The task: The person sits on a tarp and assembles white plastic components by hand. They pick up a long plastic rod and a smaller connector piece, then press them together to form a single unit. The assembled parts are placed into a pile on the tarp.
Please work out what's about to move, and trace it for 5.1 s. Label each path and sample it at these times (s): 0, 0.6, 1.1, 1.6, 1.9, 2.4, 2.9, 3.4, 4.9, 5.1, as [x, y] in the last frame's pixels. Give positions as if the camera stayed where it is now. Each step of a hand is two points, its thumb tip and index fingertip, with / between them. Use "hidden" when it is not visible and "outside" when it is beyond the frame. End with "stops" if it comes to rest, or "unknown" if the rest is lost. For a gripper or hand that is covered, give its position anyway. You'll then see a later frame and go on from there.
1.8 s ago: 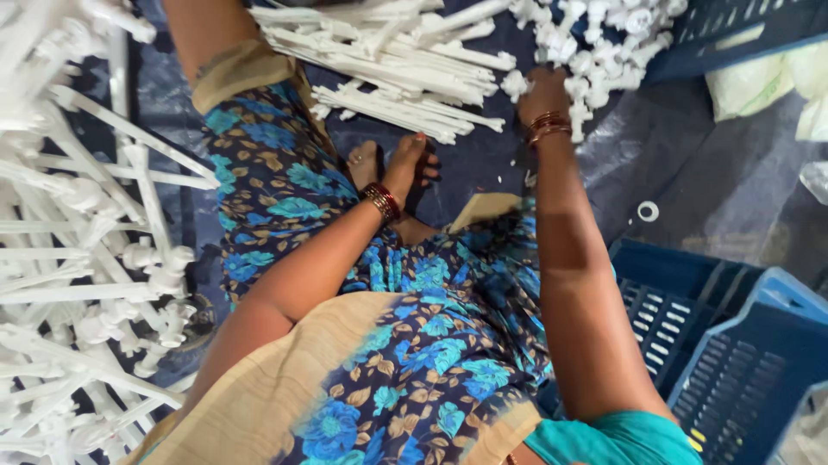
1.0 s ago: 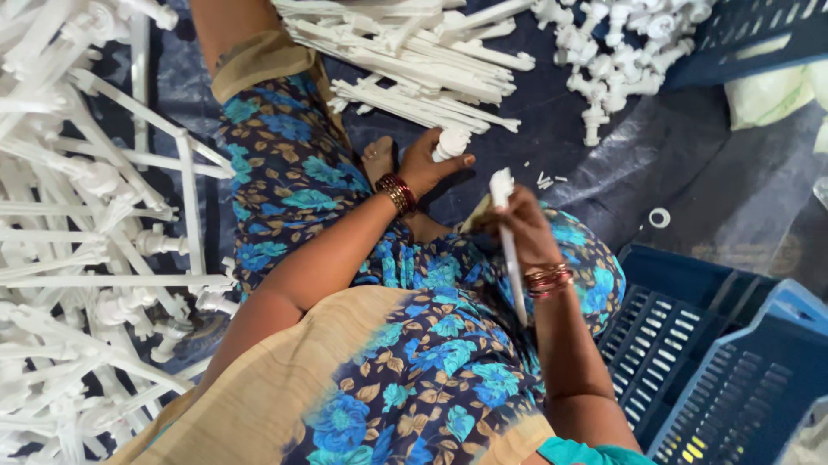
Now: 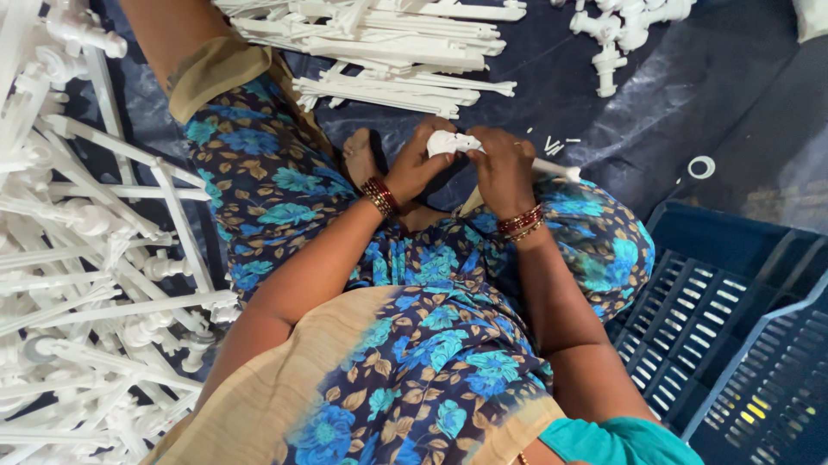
long white plastic rod: [520, 159] [524, 158] [532, 151] [523, 103] [499, 71] [514, 77] [519, 95] [508, 105] [504, 162] [511, 161]
white plastic connector: [441, 142] [442, 148] [443, 151] [430, 137] [424, 143] [427, 145] [427, 148] hidden hidden [435, 137]
small white pin: hidden hidden hidden hidden [570, 136] [462, 137] hidden hidden hidden hidden
left hand: [450, 157]/[449, 130] [455, 153]/[453, 137] [455, 157]/[453, 140] [428, 129]/[430, 126] [416, 119]/[424, 115] [421, 122]/[427, 124] [423, 130]/[430, 130] [430, 139]/[432, 132] [438, 130]/[432, 125] [431, 123]/[427, 119]
right hand: [471, 149]/[470, 133] [469, 153]/[463, 134] [467, 152]/[461, 137] [620, 118]/[627, 113] [572, 136]/[579, 129] [475, 138]/[478, 131] [434, 144]/[438, 143] [444, 144]/[444, 149] [441, 152]/[446, 133] [445, 137]/[456, 119]

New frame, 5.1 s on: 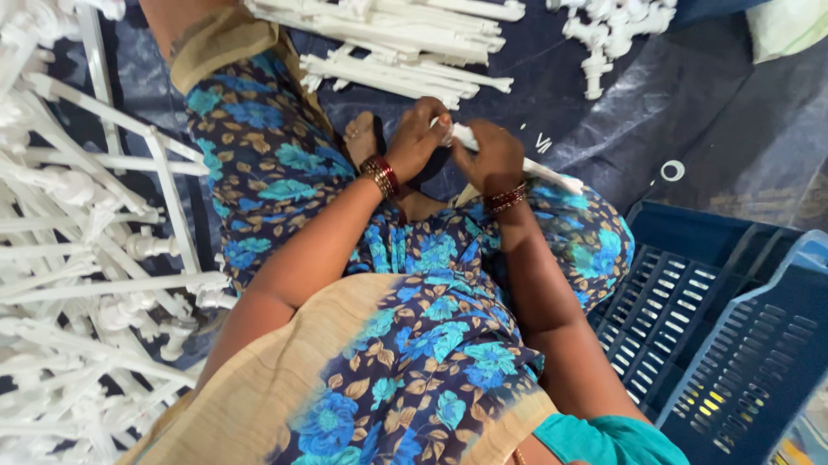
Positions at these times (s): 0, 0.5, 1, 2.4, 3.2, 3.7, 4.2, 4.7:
white plastic connector: hidden hidden [465, 129] [442, 143] [454, 149] stops
left hand: [445, 117]/[439, 113] [419, 101]/[426, 108] [423, 102]/[433, 107] [456, 155]/[453, 130] [472, 156]/[466, 141] [472, 155]/[467, 142] [472, 158]/[467, 147] [473, 154]/[470, 140]
right hand: [459, 132]/[471, 116] [551, 8]/outside [514, 106]/[519, 68] [480, 150]/[488, 130] [480, 154]/[481, 137] stops

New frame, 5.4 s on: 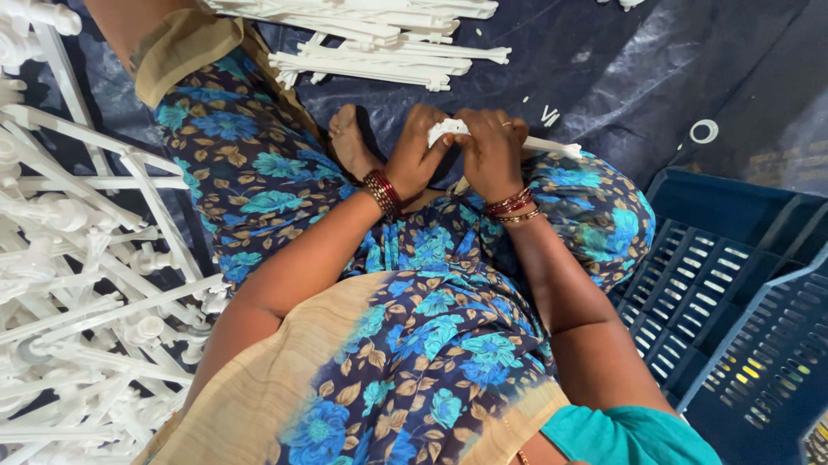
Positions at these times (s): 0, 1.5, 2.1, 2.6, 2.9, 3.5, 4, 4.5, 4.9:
white plastic connector: [437, 132] [418, 127] [418, 135] hidden hidden hidden hidden [424, 127] [441, 140]
long white plastic rod: [517, 141] [514, 51] [515, 67] [509, 70] [507, 79] [505, 147] [505, 152] [504, 143] [510, 177]
small white pin: hidden [547, 97] [426, 130] hidden hidden hidden hidden hidden hidden
left hand: [449, 135]/[444, 120] [411, 101]/[418, 101] [415, 109]/[420, 111] [423, 119]/[423, 111] [430, 118]/[428, 113] [428, 120]/[427, 119] [435, 118]/[430, 117] [434, 141]/[429, 121] [455, 154]/[451, 124]
right hand: [460, 134]/[458, 117] [549, 94]/[552, 97] [428, 123]/[432, 123] [438, 125]/[438, 130] [441, 124]/[438, 128] [418, 148]/[435, 116] [433, 135]/[441, 121] [439, 143]/[440, 120] [447, 160]/[445, 144]

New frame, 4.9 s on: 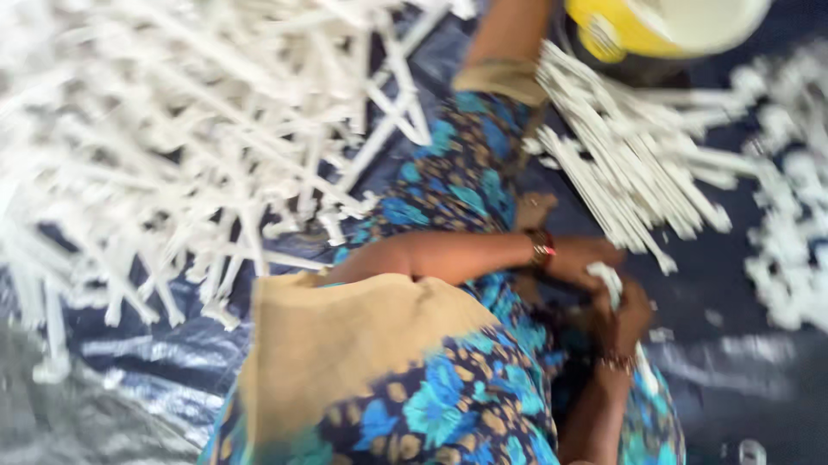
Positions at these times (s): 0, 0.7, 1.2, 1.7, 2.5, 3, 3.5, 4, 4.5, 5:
white plastic connector: [599, 271] [610, 240] hidden hidden hidden hidden hidden hidden hidden hidden
long white plastic rod: [634, 338] [642, 293] [519, 159] hidden hidden hidden hidden hidden hidden hidden
long white plastic rod: hidden hidden hidden hidden [817, 112] [774, 229] [601, 260] [613, 234] [626, 250] [668, 245]
white plastic connector: hidden hidden hidden hidden hidden [709, 245] [709, 245] [712, 240] [628, 215] [626, 217]
left hand: [602, 288]/[615, 268] [619, 260]/[627, 238] [619, 208]/[608, 210] [616, 208]/[613, 209] [625, 218]/[622, 219] [621, 218]/[620, 218] [626, 224]/[630, 245] [630, 216]/[631, 215] [618, 242]/[635, 236] [631, 207]/[641, 203]
right hand: [604, 287]/[610, 276] [635, 315]/[659, 308] [693, 264]/[705, 250] [732, 134]/[732, 106] [803, 111]/[799, 99] [793, 245]/[794, 218] [658, 274]/[664, 256] [677, 245]/[707, 238] [646, 221]/[660, 206] [650, 216]/[680, 192]

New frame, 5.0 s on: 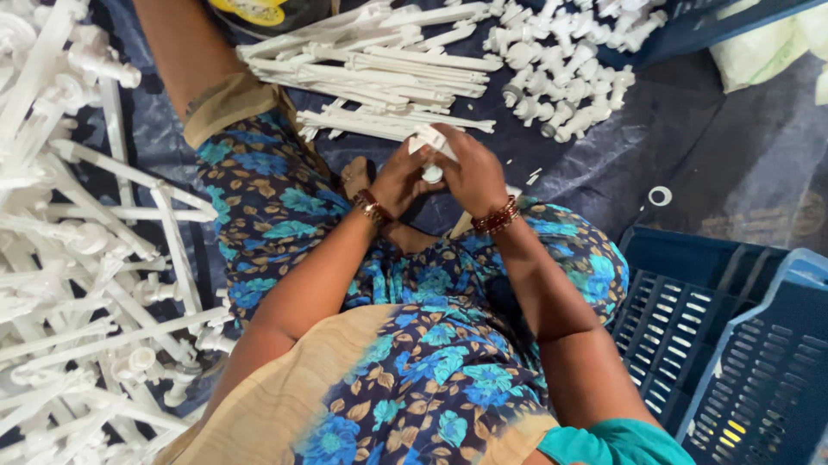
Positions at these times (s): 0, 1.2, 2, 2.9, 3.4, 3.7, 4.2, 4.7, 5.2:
long white plastic rod: [468, 164] [507, 180] [508, 184] [502, 149] [507, 124] [494, 119] [504, 122] [498, 133] [491, 154]
white plastic connector: [428, 158] [431, 173] [434, 176] [428, 167] [424, 176] [417, 179] [421, 179] hidden hidden
small white pin: hidden hidden hidden hidden hidden [482, 154] [429, 171] hidden hidden
left hand: [424, 149]/[432, 134] [449, 180]/[443, 164] [447, 180]/[444, 165] [427, 160]/[427, 160] [416, 154]/[424, 155] [411, 153]/[418, 153] [416, 161]/[423, 160] [422, 162]/[426, 166] [425, 168]/[427, 156]
right hand: [438, 151]/[440, 117] [462, 177]/[461, 161] [459, 179]/[455, 162] [544, 154]/[554, 140] [543, 163]/[542, 162] [492, 161]/[494, 159] [430, 169]/[432, 166] [434, 172]/[433, 174] [432, 176]/[435, 173]

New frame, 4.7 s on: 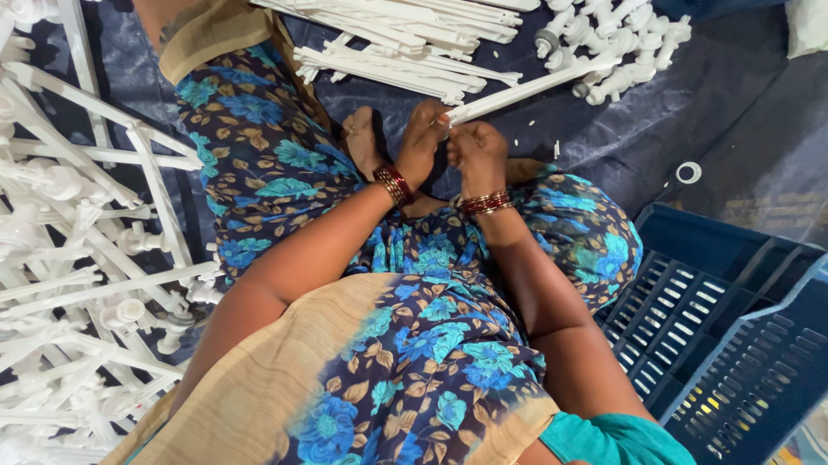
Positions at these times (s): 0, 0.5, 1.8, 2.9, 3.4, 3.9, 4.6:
long white plastic rod: [533, 87] [523, 113] [512, 118] [146, 17] outside hidden hidden
white plastic connector: hidden hidden [444, 102] [305, 3] [311, 36] hidden hidden
white plastic connector: hidden hidden hidden [590, 56] [515, 137] [485, 139] [451, 209]
left hand: [443, 116]/[447, 121] [447, 124]/[449, 110] [418, 80]/[423, 78] [243, 51]/[259, 39] [252, 7]/outside [362, 97]/[351, 70] [455, 188]/[464, 199]
right hand: [455, 128]/[454, 130] [453, 134]/[457, 130] [530, 138]/[543, 131] [574, 64]/[592, 38] [510, 137]/[513, 112] [510, 127]/[500, 113] [475, 115]/[484, 101]

